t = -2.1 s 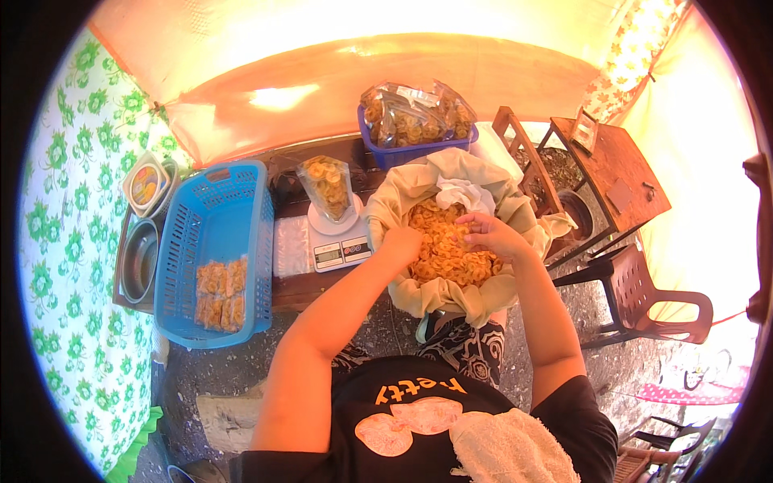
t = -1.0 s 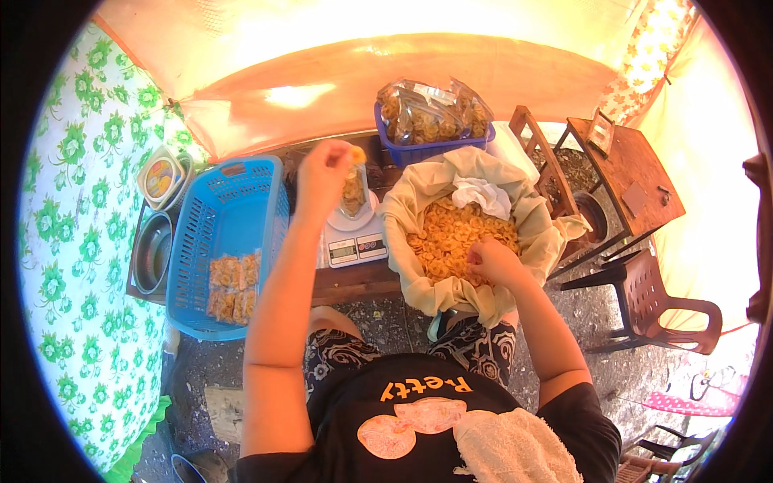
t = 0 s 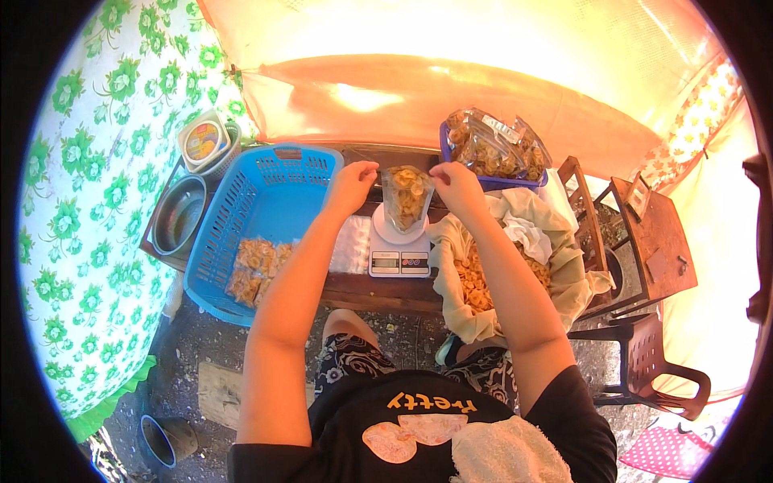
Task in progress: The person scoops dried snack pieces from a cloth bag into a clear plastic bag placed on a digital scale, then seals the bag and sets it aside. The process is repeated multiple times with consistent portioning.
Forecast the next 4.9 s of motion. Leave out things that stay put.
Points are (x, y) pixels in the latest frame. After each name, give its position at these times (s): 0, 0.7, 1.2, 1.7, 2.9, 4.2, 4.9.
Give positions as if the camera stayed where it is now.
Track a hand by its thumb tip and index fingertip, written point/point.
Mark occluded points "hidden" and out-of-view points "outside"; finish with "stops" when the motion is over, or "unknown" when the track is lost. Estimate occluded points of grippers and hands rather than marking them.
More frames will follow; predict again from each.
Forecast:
clear zip pouch of banana chips: (407, 197) (405, 199) (404, 197) (404, 196) (391, 276) (397, 280) (399, 276)
left hand: (374, 173)/(376, 166) (387, 193)/(382, 175) (396, 210)/(387, 174) (407, 214)/(403, 187) (398, 289)/(394, 265) (398, 286)/(395, 263) (409, 288)/(406, 261)
right hand: (433, 180)/(434, 172) (433, 192)/(436, 182) (446, 197)/(446, 190) (422, 203)/(424, 184) (414, 279)/(407, 262) (417, 275)/(418, 261) (425, 270)/(427, 262)

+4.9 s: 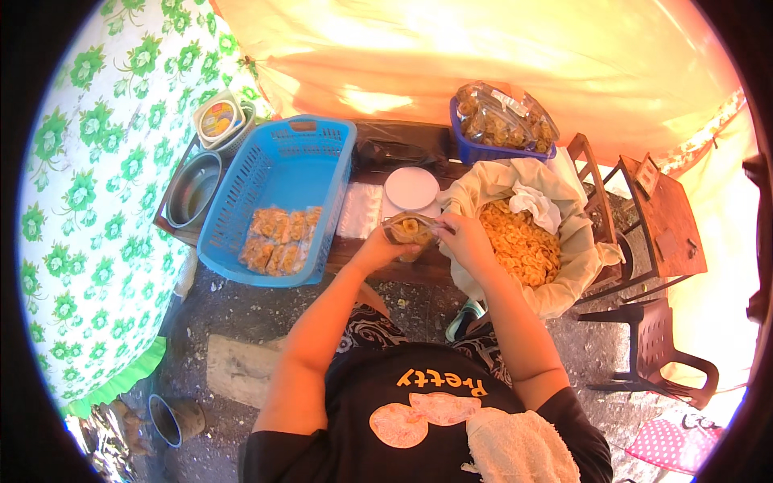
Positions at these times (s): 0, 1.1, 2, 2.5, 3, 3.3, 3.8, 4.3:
left hand: (420, 250)/(417, 225) (399, 237)/(402, 209) (408, 245)/(408, 225) (405, 227)/(403, 207) (402, 229)/(402, 209) (409, 227)/(411, 212) (409, 237)/(411, 215) (412, 232)/(409, 224)

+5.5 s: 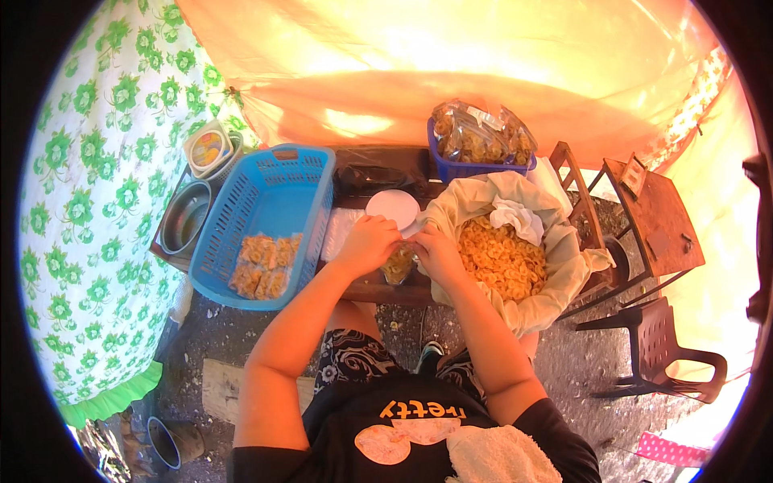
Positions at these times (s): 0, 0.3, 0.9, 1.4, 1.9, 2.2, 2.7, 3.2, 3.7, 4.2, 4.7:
clear zip pouch of banana chips: (397, 262) (396, 260) (396, 263) (391, 262) (393, 265) (386, 262) (385, 263) (382, 262) (385, 251) (483, 128) (465, 128)
left hand: (395, 248)/(396, 243) (386, 247)/(384, 242) (391, 251)/(393, 246) (366, 249)/(364, 244) (393, 252)/(394, 248) (373, 252)/(375, 249) (378, 250)/(379, 247) (360, 247)/(358, 246) (369, 237)/(365, 228) (368, 270)/(357, 250) (358, 279)/(349, 260)
right hand: (412, 246)/(409, 241) (413, 246)/(411, 242) (410, 249)/(406, 244) (408, 249)/(407, 245) (408, 251)/(406, 247) (409, 253)/(408, 250) (403, 253)/(401, 247) (403, 252)/(411, 250) (407, 235)/(407, 231) (504, 116)/(506, 115) (471, 154)/(496, 144)

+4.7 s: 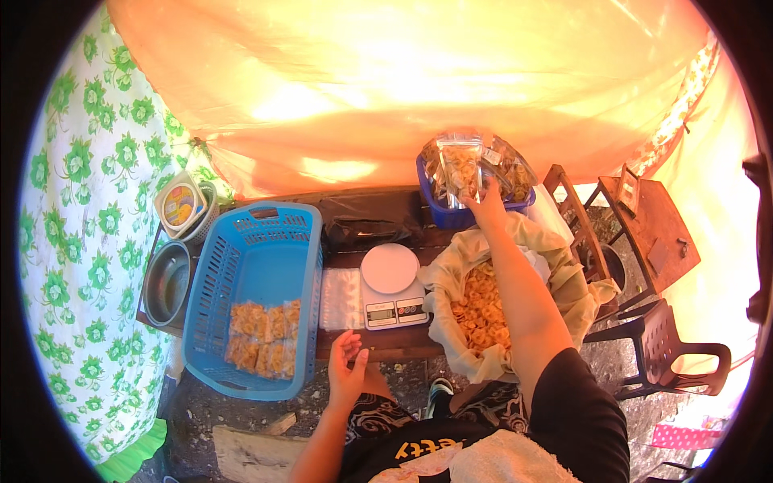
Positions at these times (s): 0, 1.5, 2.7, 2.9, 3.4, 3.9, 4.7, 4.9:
small clear plastic bag: hidden (339, 301) (471, 303) (478, 281) (505, 314) (508, 312) (513, 310) (513, 307)
left hand: (365, 351)/(352, 332) (353, 353)/(348, 333) (473, 298)/(468, 292) (491, 295)/(481, 287) (501, 310)/(495, 310) (512, 298)/(512, 300) (511, 312)/(515, 295) (510, 314)/(513, 294)
right hand: (467, 194)/(491, 179) (490, 338)/(486, 322) (509, 325)/(515, 301) (510, 340)/(511, 316) (525, 322)/(524, 308) (529, 307)/(524, 299) (539, 292)/(531, 288) (539, 289)/(532, 285)

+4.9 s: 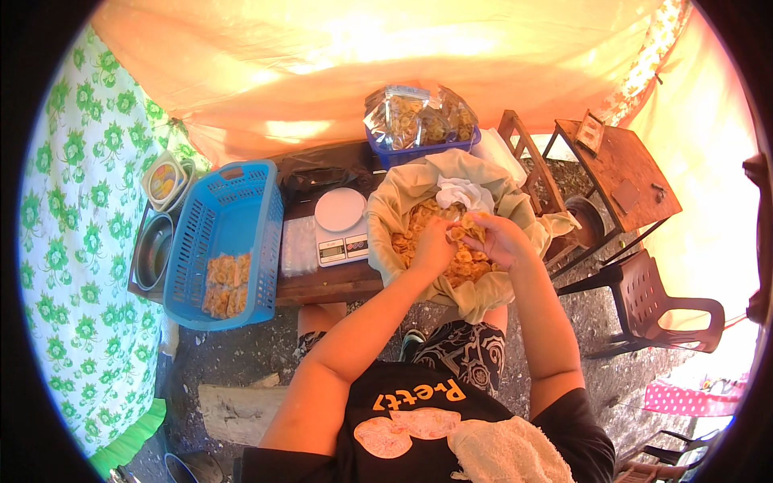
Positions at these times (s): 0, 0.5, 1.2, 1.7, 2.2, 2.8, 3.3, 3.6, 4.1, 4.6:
small clear plastic bag: (459, 239) (451, 231) (449, 226) (434, 221) (419, 218) (422, 216) (397, 197) (342, 182) (337, 205) (341, 205)
handful of banana chips: (472, 225) (453, 228) (448, 230) (433, 225) (419, 221) (421, 220) (396, 205) (337, 186) (335, 205) (339, 206)
left hand: (455, 245)/(456, 225) (444, 233)/(444, 212) (432, 223)/(437, 211) (420, 208)/(432, 199) (421, 202)/(433, 193) (418, 200)/(432, 200) (354, 176)/(360, 165) (305, 219)/(307, 208) (345, 262)/(342, 242) (344, 262)/(314, 238)
right hand: (476, 215)/(470, 213) (471, 225)/(462, 215) (460, 223)/(457, 207) (461, 238)/(455, 230) (462, 240)/(464, 235) (442, 211)/(437, 201) (410, 177)/(414, 176) (346, 158)/(353, 159) (344, 187)/(350, 187) (360, 208)/(369, 177)

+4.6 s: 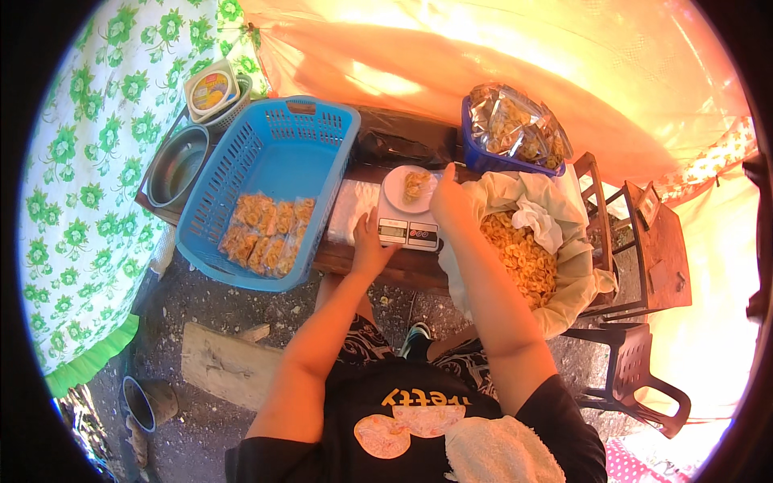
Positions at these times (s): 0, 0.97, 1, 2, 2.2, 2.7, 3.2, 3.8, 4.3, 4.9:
small clear plastic bag: (417, 186) (401, 180) (400, 180) (501, 213) (528, 212) (514, 218) (434, 152) (412, 190) stops
left hand: (396, 243)/(373, 208) (394, 216)/(390, 194) (400, 210)/(399, 189) (496, 191)/(510, 177) (521, 219)/(530, 202) (508, 214)/(517, 197) (426, 148)/(435, 130) (408, 159)/(407, 158) (386, 197)/(402, 172) (385, 207)/(405, 188)
right hand: (435, 196)/(453, 168) (419, 260)/(420, 238) (436, 261)/(435, 241) (555, 227)/(552, 220) (545, 208)/(545, 195) (544, 202)/(540, 181) (509, 226)/(506, 214) (457, 255)/(453, 245) (429, 224)/(429, 211) (424, 195)/(426, 199)

